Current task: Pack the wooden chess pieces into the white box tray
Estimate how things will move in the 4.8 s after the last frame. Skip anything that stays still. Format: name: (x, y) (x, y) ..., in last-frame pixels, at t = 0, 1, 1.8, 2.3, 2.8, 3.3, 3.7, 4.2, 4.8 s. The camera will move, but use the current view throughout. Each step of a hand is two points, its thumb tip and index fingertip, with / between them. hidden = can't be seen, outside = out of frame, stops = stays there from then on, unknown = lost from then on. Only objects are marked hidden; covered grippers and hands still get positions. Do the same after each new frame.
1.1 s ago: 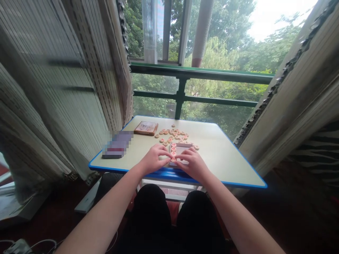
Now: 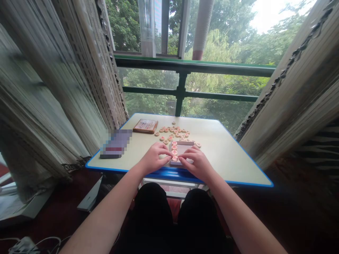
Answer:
left hand: (171, 157)/(173, 158) (173, 119)/(175, 117) (177, 128)/(178, 128) (177, 129)/(177, 132) (176, 129)/(177, 131) (178, 128)/(178, 126) (181, 124)/(180, 123) (180, 124)/(181, 120) (185, 130)/(185, 128)
right hand: (179, 158)/(177, 160) (186, 120)/(183, 119) (178, 126)/(177, 129) (181, 126)/(179, 129) (181, 128)/(181, 129) (181, 124)/(181, 123) (182, 122)/(181, 122) (183, 124)/(181, 122) (186, 130)/(186, 129)

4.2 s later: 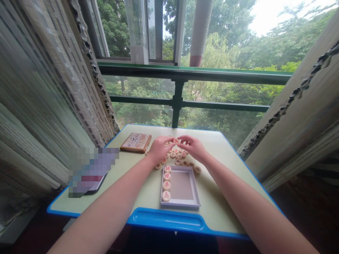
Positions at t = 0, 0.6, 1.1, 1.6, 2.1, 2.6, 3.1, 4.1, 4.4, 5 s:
round wooden chess piece with red character: (176, 141) (180, 150) (177, 164) (174, 172) stops
left hand: (175, 143)/(176, 138) (180, 155)/(180, 150) (176, 168)/(176, 164) (170, 165)/(174, 166) (168, 165)/(173, 166) (169, 165)/(173, 167) (167, 161)/(171, 162) (169, 151)/(172, 145) (169, 154)/(172, 152) (163, 152)/(171, 150)
right hand: (178, 144)/(177, 140) (182, 154)/(181, 151) (179, 167)/(179, 164) (175, 175)/(176, 172) (175, 174)/(177, 173) (175, 174)/(177, 173) (174, 174)/(176, 173) (188, 153)/(184, 152) (188, 155)/(184, 156) (185, 155)/(183, 155)

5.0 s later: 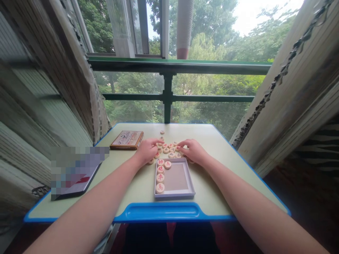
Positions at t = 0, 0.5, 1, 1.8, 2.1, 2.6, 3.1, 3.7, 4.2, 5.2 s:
round wooden chess piece with red character: hidden hidden hidden hidden hidden hidden (169, 146) (170, 138) stops
left hand: (155, 146)/(164, 143) (161, 144)/(168, 143) (162, 142)/(167, 140) (163, 135)/(163, 132) (164, 139)/(165, 139) (166, 142)/(168, 143) (165, 143)/(168, 143) (170, 137)/(170, 138) (170, 135)/(169, 132) (171, 139)/(171, 136)
right hand: (178, 147)/(177, 147) (180, 146)/(177, 145) (181, 144)/(178, 143) (173, 145)/(170, 146) (172, 145)/(171, 145) (173, 145)/(170, 146) (171, 147)/(171, 145) (169, 141)/(170, 136) (171, 138)/(171, 134) (174, 139)/(171, 135)

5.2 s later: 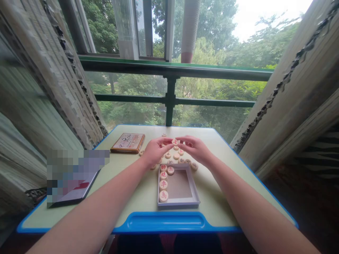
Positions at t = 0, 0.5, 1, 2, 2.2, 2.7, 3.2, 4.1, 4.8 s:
round wooden chess piece with red character: (175, 141) (175, 145) (176, 146) (173, 159) (172, 161) (171, 167) stops
left hand: (176, 144)/(174, 141) (177, 148)/(175, 145) (175, 148)/(175, 146) (173, 163)/(172, 160) (172, 167)/(170, 162) (170, 166)/(170, 165) (167, 165)/(169, 165) (166, 164)/(169, 165) (166, 151)/(168, 149)
right hand: (178, 144)/(175, 140) (178, 147)/(176, 144) (178, 150)/(177, 145) (177, 162)/(175, 159) (175, 166)/(174, 162) (174, 171)/(175, 168) (173, 173)/(173, 167) (173, 173)/(172, 166) (183, 149)/(179, 148)

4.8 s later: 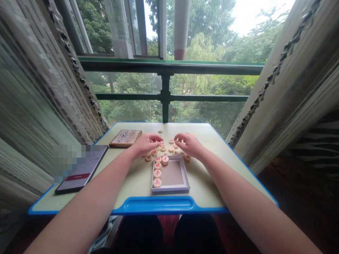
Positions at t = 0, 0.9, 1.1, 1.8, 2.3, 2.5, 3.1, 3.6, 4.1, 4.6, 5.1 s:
left hand: (160, 143)/(163, 142) (154, 133)/(158, 130) (148, 130)/(151, 127) (149, 137)/(150, 135) (149, 137)/(148, 138) (148, 137)/(148, 139) (150, 139)/(147, 140) (149, 141)/(147, 139) (151, 139)/(148, 141) (150, 138)/(147, 137) (149, 136)/(147, 136)
right hand: (176, 142)/(173, 141) (177, 146)/(176, 147) (176, 146)/(176, 146) (175, 144)/(175, 144) (152, 137)/(152, 134) (151, 138)/(151, 135) (149, 140)/(150, 138) (151, 139)/(150, 139) (152, 139)/(150, 139) (151, 138)/(149, 135) (151, 136)/(149, 134)

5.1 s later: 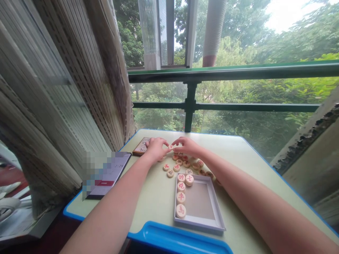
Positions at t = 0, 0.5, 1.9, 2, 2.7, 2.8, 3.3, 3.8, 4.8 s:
round wooden chess piece with red character: (171, 147) (172, 145) (196, 174) (194, 177) (192, 194) (193, 194) (192, 193) stops
left hand: (171, 149)/(169, 147) (171, 147)/(170, 145) (194, 180)/(193, 173) (193, 185)/(193, 178) (186, 181)/(186, 182) (185, 177)/(186, 178) (181, 169)/(184, 172) (178, 167)/(184, 170) (184, 164)/(190, 164)
right hand: (174, 149)/(171, 145) (175, 147)/(173, 144) (199, 179)/(198, 173) (198, 182)/(197, 177) (196, 199)/(195, 194) (196, 199)/(195, 194) (196, 198)/(198, 194) (195, 195)/(197, 193) (206, 165)/(205, 161)

